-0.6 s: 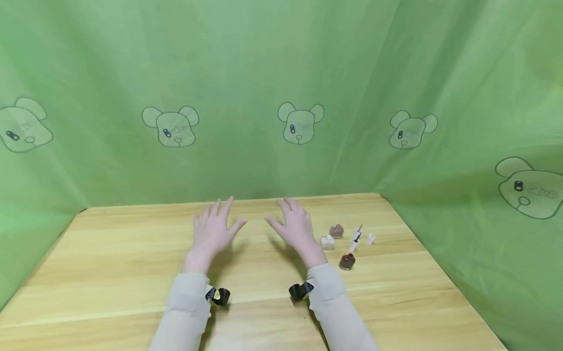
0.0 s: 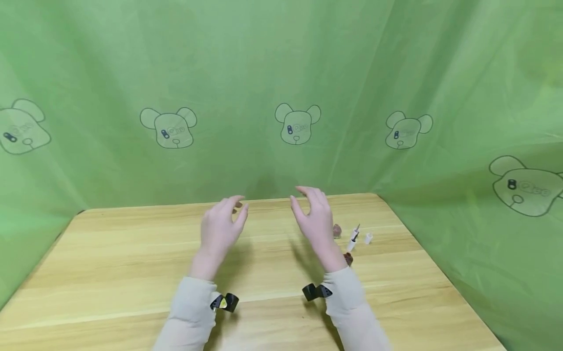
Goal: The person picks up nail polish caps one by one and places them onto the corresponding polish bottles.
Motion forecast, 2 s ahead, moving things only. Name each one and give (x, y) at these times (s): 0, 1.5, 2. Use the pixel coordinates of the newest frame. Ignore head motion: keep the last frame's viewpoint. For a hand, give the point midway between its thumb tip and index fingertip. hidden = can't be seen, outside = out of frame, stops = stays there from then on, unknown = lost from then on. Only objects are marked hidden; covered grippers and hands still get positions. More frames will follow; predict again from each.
left hand: (260, 202) (340, 245) (350, 248)
right hand: (308, 192) (393, 218) (385, 222)

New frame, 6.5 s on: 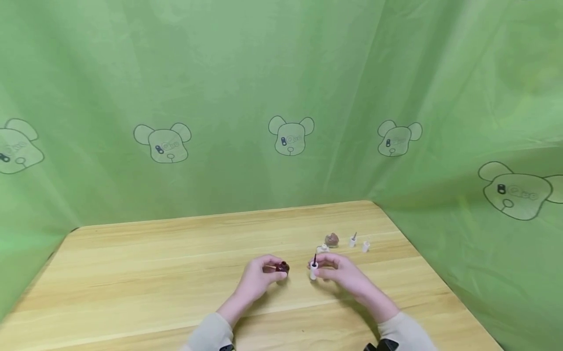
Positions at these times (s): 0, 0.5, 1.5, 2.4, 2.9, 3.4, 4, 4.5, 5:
dark red nail polish bottle: (282, 268) (266, 262) (257, 254) (260, 256) (264, 259) (266, 261) (268, 263) (272, 266) (272, 268)
white cap with dark red brush: (314, 270) (300, 265) (284, 255) (289, 251) (290, 249) (293, 247) (292, 249) (288, 253) (285, 256)
left hand: (299, 268) (284, 262) (274, 252) (278, 254) (281, 257) (284, 259) (286, 261) (290, 265) (292, 266)
right hand: (325, 266) (311, 261) (295, 251) (300, 249) (300, 247) (300, 246) (300, 249) (295, 254) (293, 259)

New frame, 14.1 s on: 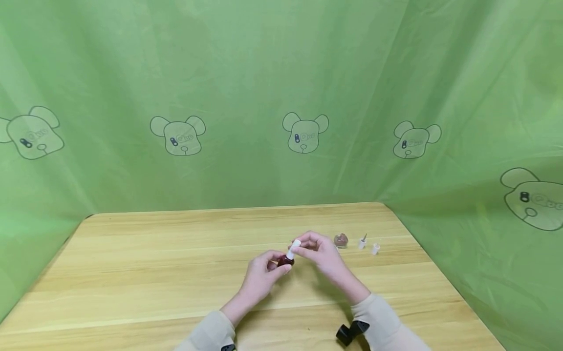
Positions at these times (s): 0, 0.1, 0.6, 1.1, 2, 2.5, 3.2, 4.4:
dark red nail polish bottle: (286, 261) (286, 261) (287, 262) (286, 261) (288, 267) (285, 261) (259, 239) (194, 224)
white cap with dark red brush: (294, 249) (294, 250) (293, 249) (293, 248) (292, 254) (290, 251) (263, 228) (193, 213)
left hand: (303, 261) (303, 262) (304, 262) (304, 261) (304, 267) (302, 261) (277, 239) (211, 221)
right hand: (307, 245) (307, 245) (305, 242) (304, 242) (305, 248) (304, 244) (323, 229) (372, 207)

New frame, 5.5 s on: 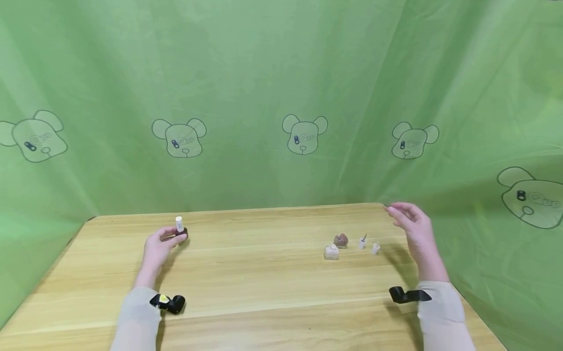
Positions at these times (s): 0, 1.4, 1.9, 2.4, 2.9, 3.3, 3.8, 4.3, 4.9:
white cap with pale brush: (376, 249) (376, 249) (376, 249) (376, 247) (376, 247) (376, 248) (380, 248) (387, 247) (392, 242)
left hand: (199, 230) (201, 230) (199, 226) (188, 220) (190, 210) (208, 205) (247, 214) (284, 231) (315, 248)
right hand: (403, 207) (396, 234) (391, 241) (387, 245) (386, 248) (386, 247) (389, 246) (397, 246) (402, 243)

